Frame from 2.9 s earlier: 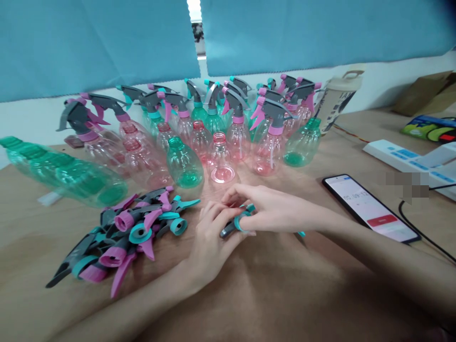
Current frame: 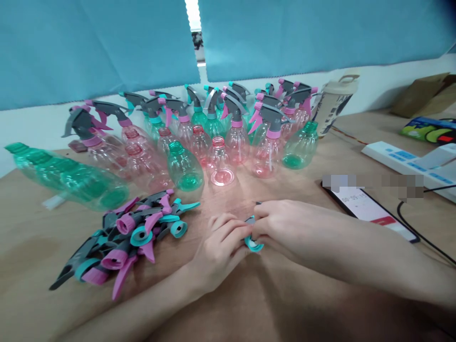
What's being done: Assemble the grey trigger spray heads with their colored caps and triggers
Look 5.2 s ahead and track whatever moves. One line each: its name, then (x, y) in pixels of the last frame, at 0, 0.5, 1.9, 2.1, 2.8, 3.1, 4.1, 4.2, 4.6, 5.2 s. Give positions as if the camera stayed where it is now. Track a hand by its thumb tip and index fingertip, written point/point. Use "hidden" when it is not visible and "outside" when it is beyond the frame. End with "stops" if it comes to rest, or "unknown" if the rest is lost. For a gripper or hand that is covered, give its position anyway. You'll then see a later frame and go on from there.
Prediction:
grey spray head with teal cap and trigger: (251, 240) (251, 240) (244, 227) (244, 228) (246, 228) (247, 226) (239, 219) (239, 219) (247, 222) (240, 220)
left hand: (254, 244)/(254, 237) (256, 241)/(249, 237) (257, 240)/(243, 227) (257, 239)/(243, 226) (256, 234)/(243, 224) (257, 231)/(247, 221) (246, 224)/(247, 215) (244, 223)/(246, 213) (251, 229)/(256, 222) (240, 222)/(243, 216)
right hand: (261, 260)/(248, 247) (260, 233)/(253, 247) (255, 222)/(253, 229) (255, 225)/(251, 230) (261, 225)/(250, 227) (261, 224)/(245, 218) (255, 216)/(241, 217) (252, 216)/(236, 213) (258, 218)/(241, 217) (253, 217)/(238, 214)

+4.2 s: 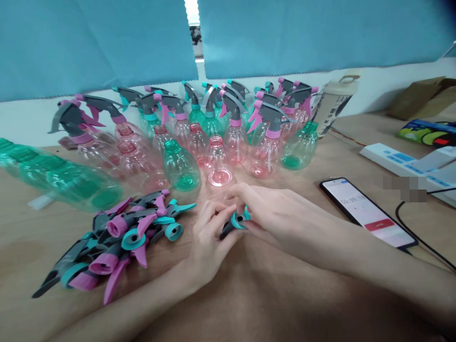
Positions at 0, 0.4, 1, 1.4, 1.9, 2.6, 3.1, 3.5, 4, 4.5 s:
grey spray head with teal cap and trigger: (237, 221) (245, 225) (238, 222) (234, 219) (239, 226) (236, 230) (118, 212) (101, 234) (96, 242) (96, 242)
grey spray head with teal cap and trigger: hidden hidden hidden hidden hidden (284, 234) (280, 226) (278, 223) (253, 217) (262, 203)
left hand: (242, 225)/(244, 215) (249, 232)/(254, 225) (238, 224)/(242, 218) (242, 223)/(240, 212) (243, 230)/(246, 211) (238, 238)/(244, 222) (125, 224)/(121, 197) (106, 243)/(112, 219) (231, 227)/(233, 216) (256, 208)/(263, 198)
right hand: (250, 219)/(234, 215) (257, 221)/(239, 220) (252, 220)/(236, 217) (251, 216)/(241, 216) (253, 221)/(236, 214) (266, 216)/(256, 207) (286, 227)/(261, 214) (276, 230)/(264, 220) (251, 223)/(244, 205) (259, 209)/(251, 192)

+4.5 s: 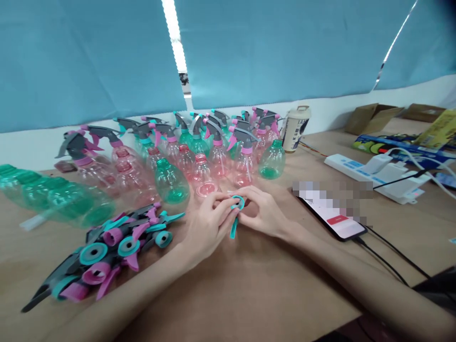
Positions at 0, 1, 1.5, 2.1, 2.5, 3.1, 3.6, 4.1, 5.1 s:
grey spray head with teal cap and trigger: (237, 206) (242, 214) (240, 217) (241, 216) (242, 213) (241, 217) (239, 216) (244, 199) (239, 215)
small white gasket ring: hidden hidden hidden hidden hidden hidden hidden (220, 192) (238, 211)
left hand: (233, 211)/(239, 203) (233, 215)/(240, 210) (235, 214)/(239, 213) (233, 216)/(238, 212) (232, 219)/(241, 208) (235, 213)/(238, 214) (230, 214)/(233, 219) (216, 192)/(217, 194) (238, 229)/(237, 221)
right hand: (237, 213)/(230, 199) (238, 218)/(225, 199) (239, 221)/(230, 209) (239, 221)/(227, 197) (239, 219)/(229, 194) (239, 220)/(231, 211) (238, 221)/(228, 205) (241, 205)/(239, 193) (236, 224)/(233, 208)

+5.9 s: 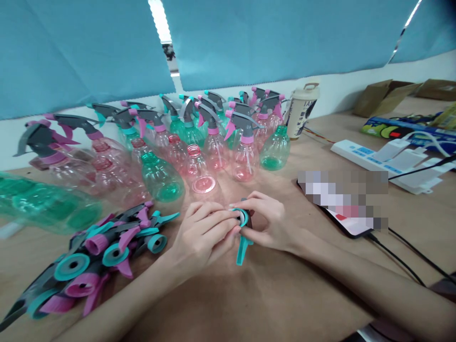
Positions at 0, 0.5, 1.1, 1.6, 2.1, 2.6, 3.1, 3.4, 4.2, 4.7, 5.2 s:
grey spray head with teal cap and trigger: (244, 221) (244, 224) (241, 220) (243, 218) (243, 218) (244, 218) (245, 229) (237, 234) (172, 225) (161, 245) hidden
left hand: (235, 226)/(240, 226) (236, 229)/(245, 226) (230, 219)/(237, 217) (233, 223)/(238, 217) (236, 223)/(244, 212) (239, 226)/(244, 216) (237, 232)/(238, 227) (228, 233)/(225, 234) outside/(6, 275) (28, 310)/(45, 291) (125, 278)/(140, 267)
right hand: (239, 226)/(232, 209) (237, 230)/(230, 213) (237, 227)/(232, 208) (240, 226)/(235, 206) (241, 224)/(235, 206) (241, 226)/(238, 207) (241, 231)/(238, 223) (232, 235)/(229, 224) (164, 232)/(178, 218) (150, 238)/(156, 218) (136, 264)/(133, 256)

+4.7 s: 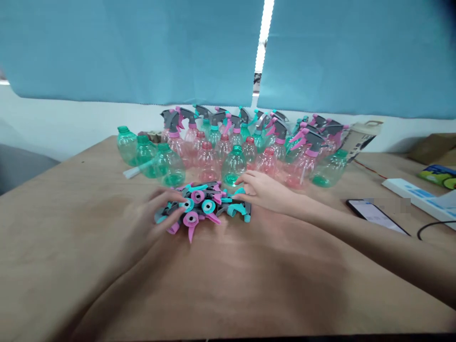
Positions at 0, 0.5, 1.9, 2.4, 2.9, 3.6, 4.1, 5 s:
grey spray head with pink cap and trigger: hidden hidden (266, 210) (251, 213) (248, 207) (304, 211) (284, 222) (275, 209)
left hand: (182, 208)/(185, 203) (216, 218)/(222, 216) (229, 212)/(227, 198) (193, 226)/(185, 204) (200, 230)/(193, 206) (309, 229)/(305, 206) (286, 229)/(284, 222) (274, 217)/(266, 215)
right hand: (235, 197)/(236, 187) (231, 209)/(227, 204) (268, 209)/(266, 209) (249, 212)/(241, 213) (249, 202)/(244, 203) (290, 206)/(286, 215) (300, 202)/(296, 204) (293, 243)/(286, 232)

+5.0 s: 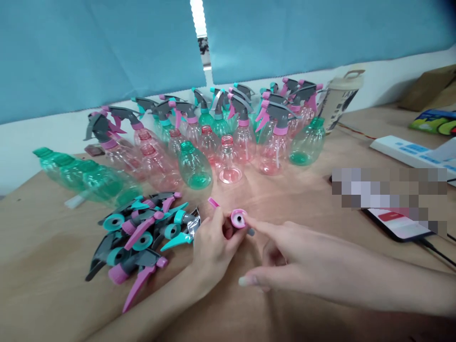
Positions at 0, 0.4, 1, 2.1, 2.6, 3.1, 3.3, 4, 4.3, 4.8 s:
grey spray head with pink cap and trigger: (237, 220) (238, 221) (229, 214) (250, 221) (244, 225) (244, 227) (243, 225) (249, 233) (249, 232) (245, 231)
left hand: (242, 225)/(233, 225) (237, 225)/(235, 226) (235, 219)/(227, 219) (249, 226)/(242, 211) (251, 229)/(246, 213) (246, 232)/(248, 216) (242, 230)/(246, 210) (246, 234)/(251, 210) (245, 234)/(251, 215) (246, 232)/(250, 221)
right hand: (246, 281)/(246, 255) (238, 258)/(260, 270) (230, 219)/(232, 233) (264, 217)/(258, 224) (261, 218)/(269, 224) (264, 254)/(265, 250) (260, 239)/(257, 244) (265, 229)/(271, 244) (266, 228)/(273, 245) (261, 228)/(262, 239)

